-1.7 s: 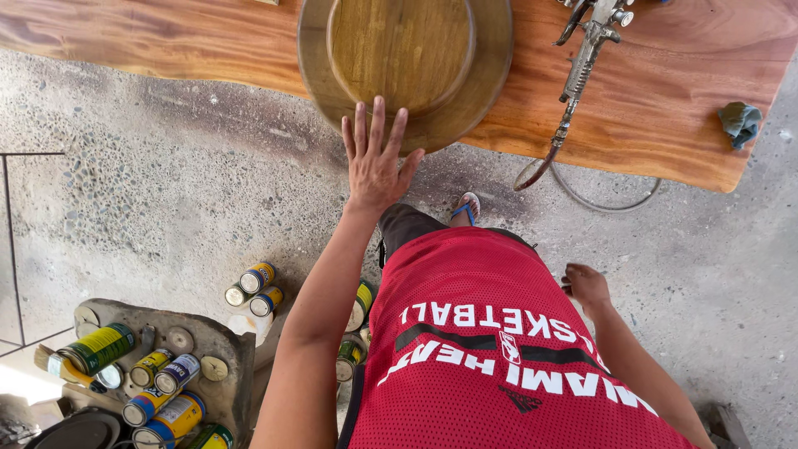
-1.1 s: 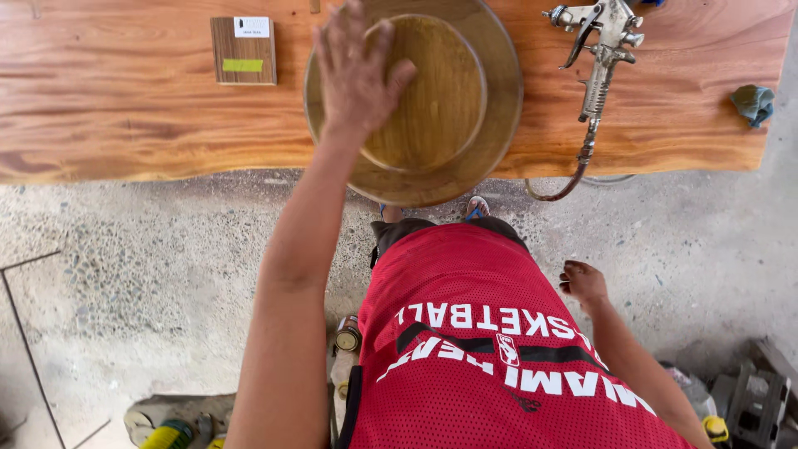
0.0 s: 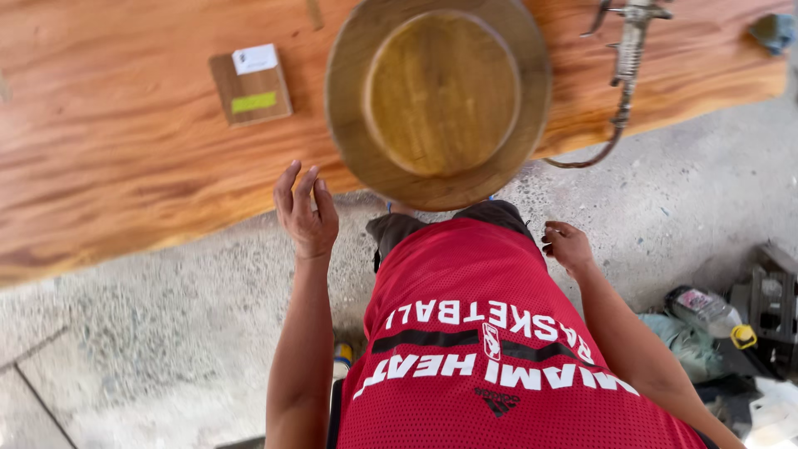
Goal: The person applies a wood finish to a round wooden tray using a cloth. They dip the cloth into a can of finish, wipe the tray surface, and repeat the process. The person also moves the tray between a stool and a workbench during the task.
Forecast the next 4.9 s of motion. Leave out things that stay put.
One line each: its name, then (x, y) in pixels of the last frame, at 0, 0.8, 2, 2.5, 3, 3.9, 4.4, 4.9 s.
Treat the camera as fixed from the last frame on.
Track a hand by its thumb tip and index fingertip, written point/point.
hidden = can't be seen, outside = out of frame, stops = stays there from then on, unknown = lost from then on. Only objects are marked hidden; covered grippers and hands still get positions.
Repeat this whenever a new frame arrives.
open can of wood finish: hidden hidden outside outside outside outside outside (707, 324)
long flat dark stirring stick: hidden hidden outside outside outside outside (777, 242) (617, 275)
left hand: (317, 183)/(313, 172) (619, 201)/(626, 186) outside outside outside outside outside (693, 292)/(656, 338)
right hand: (545, 226)/(541, 221) (631, 292)/(623, 285) outside outside outside outside outside (714, 335)/(692, 335)

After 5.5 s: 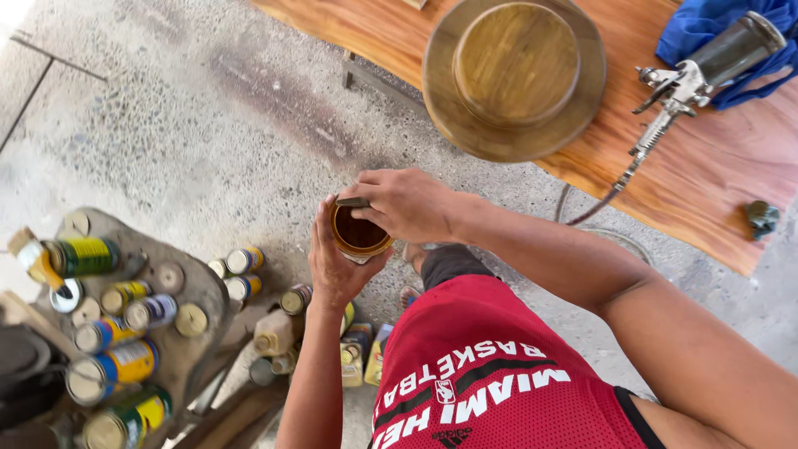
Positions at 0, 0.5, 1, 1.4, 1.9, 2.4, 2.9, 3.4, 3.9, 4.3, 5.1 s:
open can of wood finish: (360, 231) (323, 92) (343, 1) outside outside stops
long flat dark stirring stick: (354, 205) (309, 45) outside outside outside outside outside outside stops
small stained blue-grey cloth: (761, 218) (761, 218) (761, 218) (761, 218) (761, 218) (761, 218) (761, 218) (761, 218) (761, 218) (744, 226) (395, 74)
left hand: (390, 249)/(322, 203) (351, 132)/(293, 61) (352, 78)/outside (361, 67)/outside (370, 71)/outside (352, 75)/outside (281, 176)/(275, 169) (282, 146)/(278, 147) (247, 60)/(248, 56) (345, 100)/(347, 99) (381, 92)/(391, 93)
right hand: (356, 216)/(341, 199) (317, 72)/(311, 56) outside outside (348, 8)/outside outside outside (701, 185)/(702, 184) (737, 213)/(749, 208) (736, 226)/(755, 224) (404, 113)/(411, 106)

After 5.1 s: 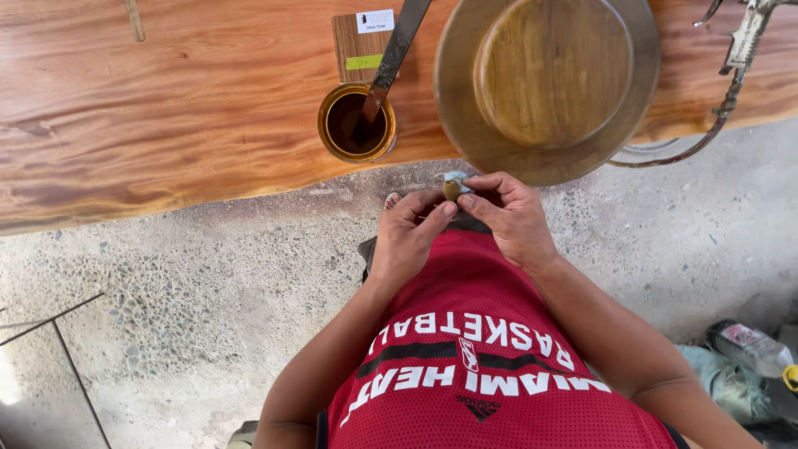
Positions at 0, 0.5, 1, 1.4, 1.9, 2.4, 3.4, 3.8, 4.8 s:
long flat dark stirring stick: (394, 52) (394, 52) (376, 41) (313, 100) (115, 117) (135, 105) (201, 114) (203, 118) (291, 115)
small stained blue-grey cloth: (455, 187) (449, 185) (440, 172) (433, 134) (388, 116) (384, 117) (397, 123) (390, 126) (587, 91)
left hand: (446, 206)/(448, 193) (433, 189)/(420, 176) (384, 78)/(365, 62) (351, 103)/(346, 94) (224, 86)/(223, 87) (237, 79)/(235, 77) (267, 101)/(265, 96) (277, 97)/(271, 90) (265, 136)/(221, 125)
right hand: (470, 199)/(470, 186) (465, 183)/(462, 172) (454, 169)/(445, 154) (444, 129)/(437, 113) (396, 103)/(387, 96) (394, 102)/(384, 96) (405, 110)/(398, 105) (397, 111)/(388, 106) (596, 87)/(592, 70)

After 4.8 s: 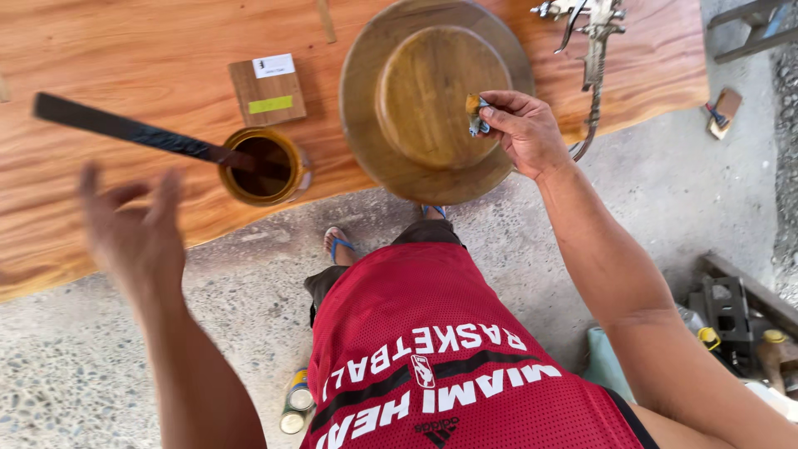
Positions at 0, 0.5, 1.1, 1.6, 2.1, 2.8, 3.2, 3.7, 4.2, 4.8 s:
small stained blue-grey cloth: (478, 115) (479, 57) (481, 129) (459, 42) (463, 158) (460, 100) (458, 61) (491, 87) (375, 71) (451, 172)
left hand: (165, 189)/(111, 183) (356, 219)/(354, 212) (361, 208)/(360, 200) (366, 204)/(364, 197) (366, 206)/(366, 198) (370, 202)/(373, 194) (367, 206)/(369, 197) (366, 205)/(369, 198) (382, 199)/(388, 188) (373, 195)/(383, 188)
right hand: (488, 110)/(482, 96) (494, 61)/(485, 61) (491, 116)/(470, 111) (479, 91)/(461, 87) (464, 134)/(458, 131) (438, 122)/(434, 120) (476, 103)/(461, 100) (491, 94)/(485, 85) (367, 83)/(359, 92) (474, 178)/(457, 171)

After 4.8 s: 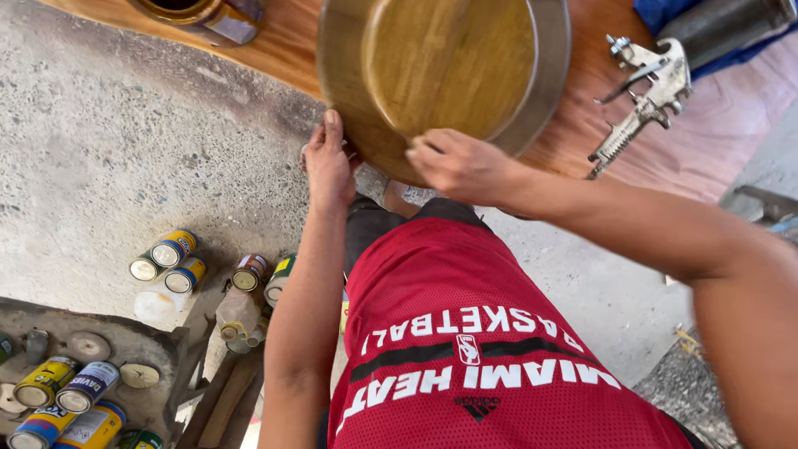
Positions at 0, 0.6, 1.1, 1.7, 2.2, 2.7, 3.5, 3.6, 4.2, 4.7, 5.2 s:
small stained blue-grey cloth: (413, 145) hidden hidden (506, 95) outside (429, 50) (433, 150) (496, 143) (463, 147) outside (508, 94)
left hand: (328, 112)/(348, 114) (321, 115)/(339, 113) (314, 121)/(326, 115) (310, 121)/(325, 122) (350, 118)/(372, 120) (359, 112)/(375, 112) (321, 104)/(328, 101) (321, 105)/(328, 98) (331, 124)/(336, 121) (328, 138)/(329, 132) (324, 133)/(324, 123)
right hand: (430, 167)/(419, 148) (402, 160)/(392, 140) (436, 126)/(436, 120) (509, 110)/(512, 97) outside (431, 164)/(432, 149) (435, 174)/(432, 154) (496, 147)/(498, 137) (481, 133)/(489, 126) outside (511, 89)/(513, 74)

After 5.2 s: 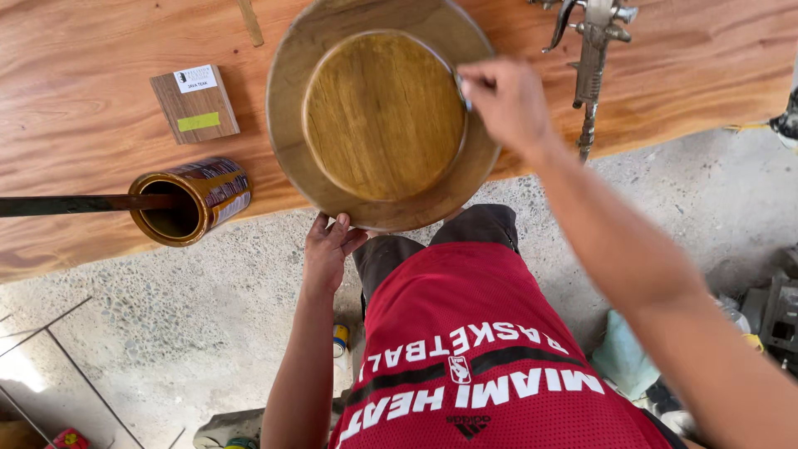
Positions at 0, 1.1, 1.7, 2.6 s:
long flat dark stirring stick: (85, 203) (85, 203) (85, 203) (124, 219)
small stained blue-grey cloth: (464, 90) hidden hidden (294, 180)
left hand: (343, 213)/(342, 202) (304, 294)/(306, 286) (316, 282)/(316, 272) (167, 197)/(167, 183)
right hand: (462, 85)/(458, 70) (422, 102)/(407, 101) unknown

